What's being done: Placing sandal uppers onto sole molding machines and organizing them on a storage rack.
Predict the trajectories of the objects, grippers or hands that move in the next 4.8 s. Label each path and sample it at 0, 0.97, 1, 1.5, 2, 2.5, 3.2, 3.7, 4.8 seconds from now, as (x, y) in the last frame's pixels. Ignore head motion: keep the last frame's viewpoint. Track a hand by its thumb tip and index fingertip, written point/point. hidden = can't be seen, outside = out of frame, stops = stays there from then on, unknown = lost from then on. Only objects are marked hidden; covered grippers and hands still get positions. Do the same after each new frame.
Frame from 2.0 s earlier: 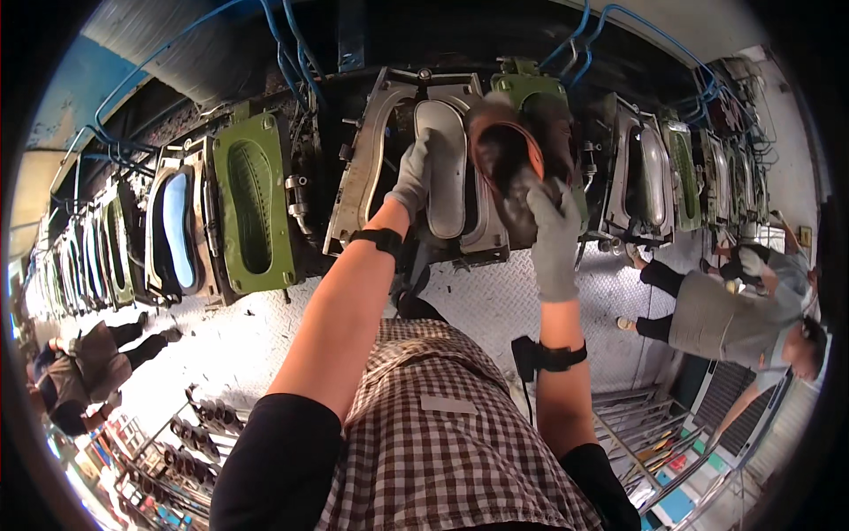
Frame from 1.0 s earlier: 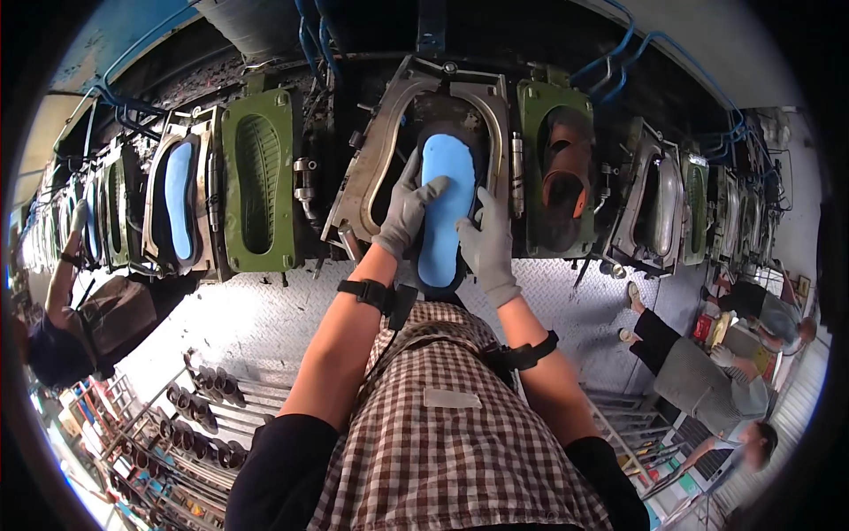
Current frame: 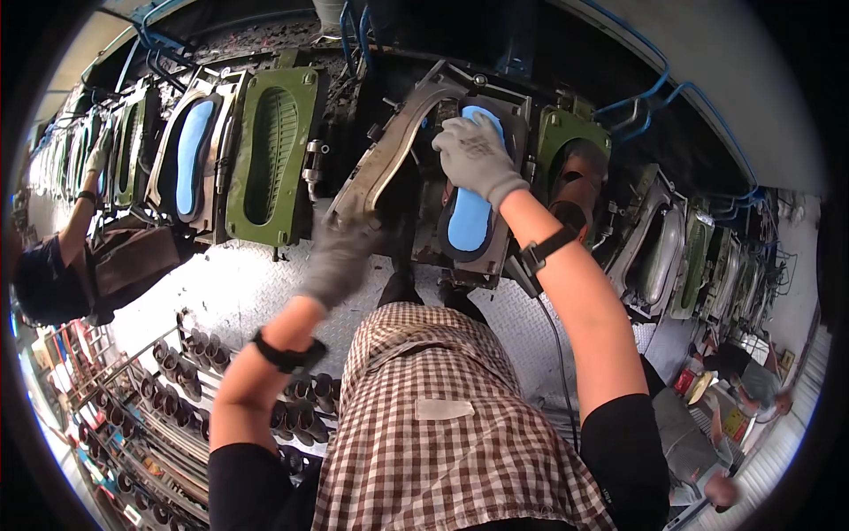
brown sandal upper with blue insole: (574, 192) (574, 192) (574, 192) (574, 192) (574, 192) (574, 192) (615, 212) (697, 251) (637, 266)
hinged metal mold frame with lever: (389, 157) (427, 198) (428, 199) (424, 191) (435, 164) stops
left hand: (365, 252)/(389, 229) (442, 308)/(429, 295) (441, 308)/(429, 298) (462, 265)/(462, 270) (364, 230)/(358, 221) (396, 140)/(408, 160) (601, 227)/(596, 212) (653, 243)/(645, 232) (649, 252)/(636, 244)
right hand: (448, 148)/(441, 149) (445, 192)/(444, 152) (441, 215)/(437, 175) (437, 230)/(432, 198) (455, 107)/(458, 85) (453, 119)/(457, 102) (620, 264)/(623, 254) (708, 276)/(704, 264) (639, 272)/(648, 254)

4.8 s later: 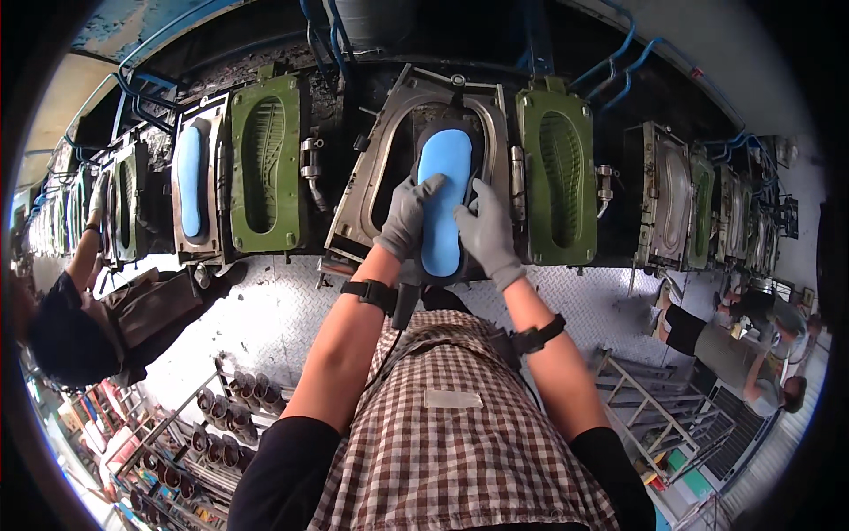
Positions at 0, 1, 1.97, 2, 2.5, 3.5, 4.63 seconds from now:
brown sandal upper with blue insole: (443, 202) (463, 176) (459, 174) (459, 174) (459, 174) (459, 174) hidden
hinged metal mold frame with lever: (370, 170) (371, 174) (415, 192) (418, 193) (410, 187) (428, 184) hidden
left hand: (442, 176)/(443, 173) (333, 287)/(346, 272) (460, 304)/(447, 286) (460, 304)/(446, 287) (469, 266)/(479, 269) (382, 219)/(377, 207) outside
right hand: (459, 209)/(476, 180) (430, 159)/(427, 150) (445, 230)/(433, 192) (449, 240)/(436, 204) (447, 236)/(428, 213) (448, 105)/(446, 92) outside

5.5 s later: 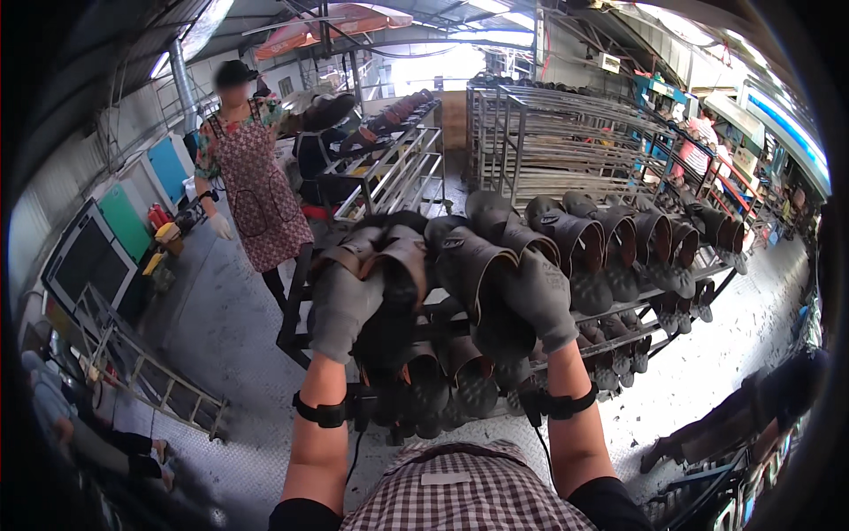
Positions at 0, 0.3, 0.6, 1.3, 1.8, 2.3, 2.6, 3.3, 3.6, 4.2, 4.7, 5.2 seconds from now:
brown sandal upper with blue insole: (342, 263) (323, 272) (308, 262) (306, 281) (287, 277) (269, 274) (263, 262) (235, 246) (226, 233) (212, 228) (193, 222) (175, 214)
brown sandal upper with blue insole: (397, 272) (378, 275) (357, 266) (371, 270) (350, 260) (327, 257) (318, 247) (280, 235) (264, 218) (246, 215) (225, 206) (208, 201)
brown sandal upper with blue insole: (470, 272) (463, 280) (451, 273) (479, 281) (455, 281) (435, 260) (422, 253) (359, 248) (350, 216) (315, 214) (292, 210) (268, 202)
brown sandal upper with blue insole: (517, 246) (513, 251) (498, 242) (484, 234) (471, 227) (452, 208) (434, 201) hidden hidden hidden hidden (299, 164)
left hand: (378, 264)/(372, 243) (352, 272)/(340, 249) (344, 260)/(329, 250) (351, 261)/(338, 234) (334, 251)/(321, 247) (311, 239)/(299, 242) (304, 234)/(294, 238) (268, 228)/(260, 232) (257, 214)/(248, 219) (238, 211)/(234, 215) (217, 205)/(218, 197) (201, 194)/(198, 187)
right hand: (501, 266)/(514, 253) (490, 276)/(503, 264) (480, 267)/(492, 254) (492, 258)/(504, 248) (451, 255)/(467, 230) (438, 236)/(460, 225) (426, 232)/(452, 221) (344, 225)/(366, 208) (350, 211)/(361, 195) (324, 202)/(328, 181) (308, 188)/(323, 180) (285, 182)/(309, 179)

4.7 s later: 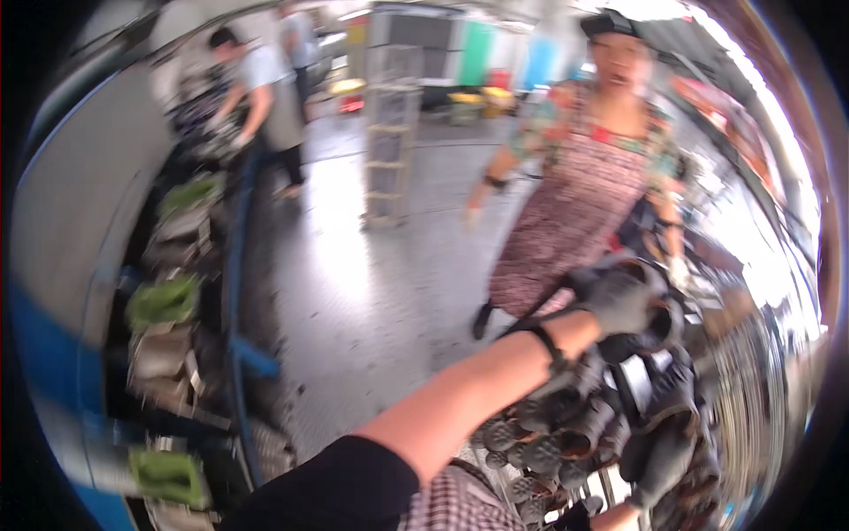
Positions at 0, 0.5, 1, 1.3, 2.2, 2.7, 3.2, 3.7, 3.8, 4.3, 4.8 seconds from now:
brown sandal upper with blue insole: (613, 281) (619, 271) (622, 269) (618, 267) (619, 262) (614, 256) (624, 271) (613, 268) (615, 268) stops
brown sandal upper with blue insole: (646, 328) (650, 322) (649, 321) (649, 319) (649, 313) (647, 307) (649, 317) (643, 317) (645, 317) stops
brown sandal upper with blue insole: (659, 418) (664, 406) (665, 405) (666, 402) (670, 395) (667, 389) (657, 401) stops
brown sandal upper with blue insole: hidden (698, 419) (699, 418) (700, 414) (705, 406) (704, 400) (693, 416) (697, 413) stops
left hand: (643, 315)/(646, 300) (654, 304)/(655, 283) (654, 303)/(648, 287) (653, 299)/(648, 283) (647, 293)/(655, 273) (651, 286)/(646, 269) (643, 300)/(660, 280) (642, 301)/(636, 283) (642, 302)/(640, 283) (646, 303)/(661, 280) (649, 300)/(662, 280)
right hand: (679, 426)/(685, 423) (684, 418)/(686, 426) (685, 416)/(689, 421) (683, 413)/(688, 418) (689, 406)/(691, 415) (687, 402)/(689, 412) (670, 420)/(676, 426) (678, 416)/(687, 416) stops

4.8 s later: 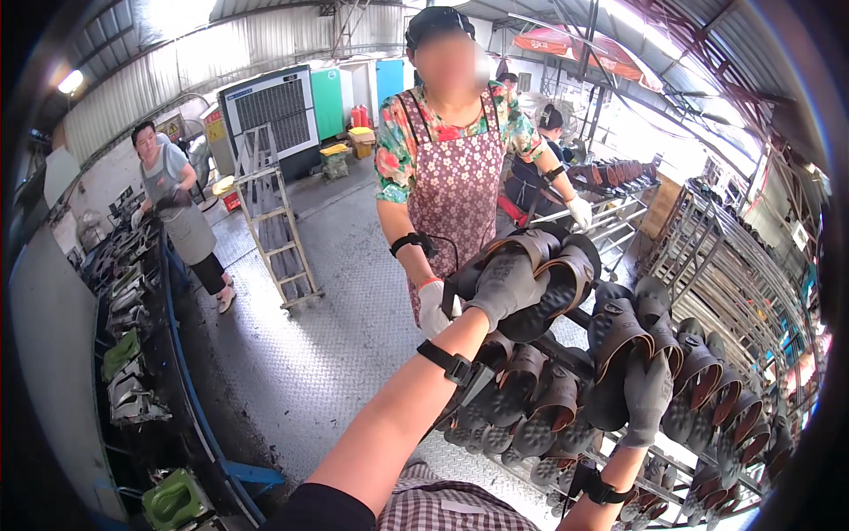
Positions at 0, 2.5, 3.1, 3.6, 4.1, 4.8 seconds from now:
brown sandal upper with blue insole: (507, 256) hidden (197, 466) (141, 434) (121, 344) (106, 393)
brown sandal upper with blue insole: (558, 283) (273, 474) (218, 458) (165, 435) (133, 335) (121, 330)
brown sandal upper with blue insole: (616, 345) (308, 410) (237, 388) (186, 367) (143, 308) (121, 313)
brown sandal upper with blue insole: (659, 335) (320, 379) (231, 371) (178, 344) (137, 288) (127, 299)
left hand: (548, 269)/(552, 245) (258, 487)/(255, 477) (210, 493)/(210, 490) (169, 450)/(167, 452) (144, 348)/(140, 350) (146, 469)/(156, 480)
right hand: (641, 349)/(651, 344) (344, 402)/(344, 394) (248, 380)/(247, 377) (196, 355)/(190, 352) (142, 303)/(149, 298) (133, 389)/(133, 392)

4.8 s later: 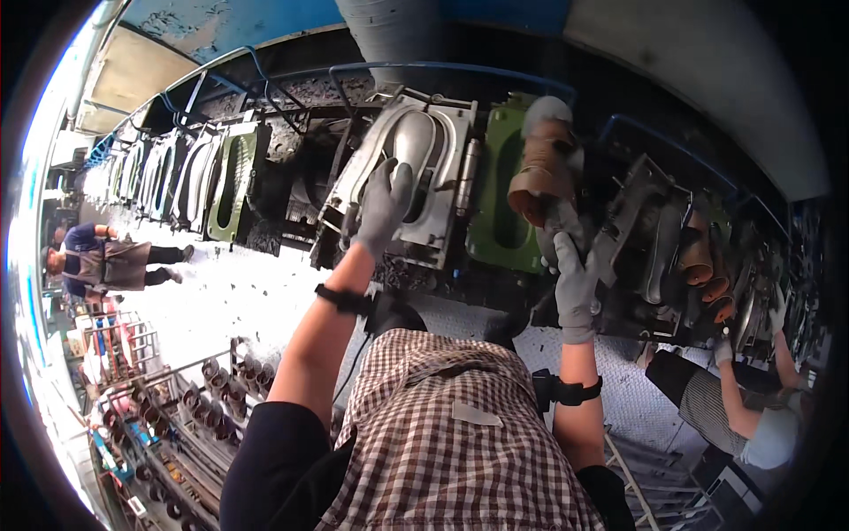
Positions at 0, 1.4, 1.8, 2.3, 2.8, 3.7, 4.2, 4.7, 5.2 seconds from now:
brown sandal upper with blue insole: (547, 179) (404, 188) (409, 172) (412, 152) stops
brown sandal upper with blue insole: (695, 248) (695, 248) (695, 248) (695, 248) (679, 225) (649, 268) (674, 245) (672, 256) (672, 256)
brown sandal upper with blue insole: (714, 279) (714, 279) (714, 279) (714, 279) (714, 279) (714, 279) (714, 279) (723, 278) (739, 282)
brown sandal upper with blue insole: (723, 305) (723, 305) (723, 305) (723, 305) (723, 305) (723, 305) (723, 305) (753, 311) (773, 314)
left hand: (408, 165)/(404, 163) (421, 160)/(417, 159) (428, 143)/(423, 127) (419, 193)/(393, 165) (647, 230)/(645, 224) (636, 271)/(628, 265) (669, 227)/(652, 211) (703, 281)/(704, 256) (728, 293)/(726, 279)
right hand: (557, 237)/(561, 226) (416, 208)/(436, 189) (430, 178)/(448, 158) (650, 250)/(660, 248) (674, 269)/(678, 271) (650, 278)/(659, 258) (669, 253)/(679, 229) (713, 308)/(738, 291) (778, 331)/(786, 322)

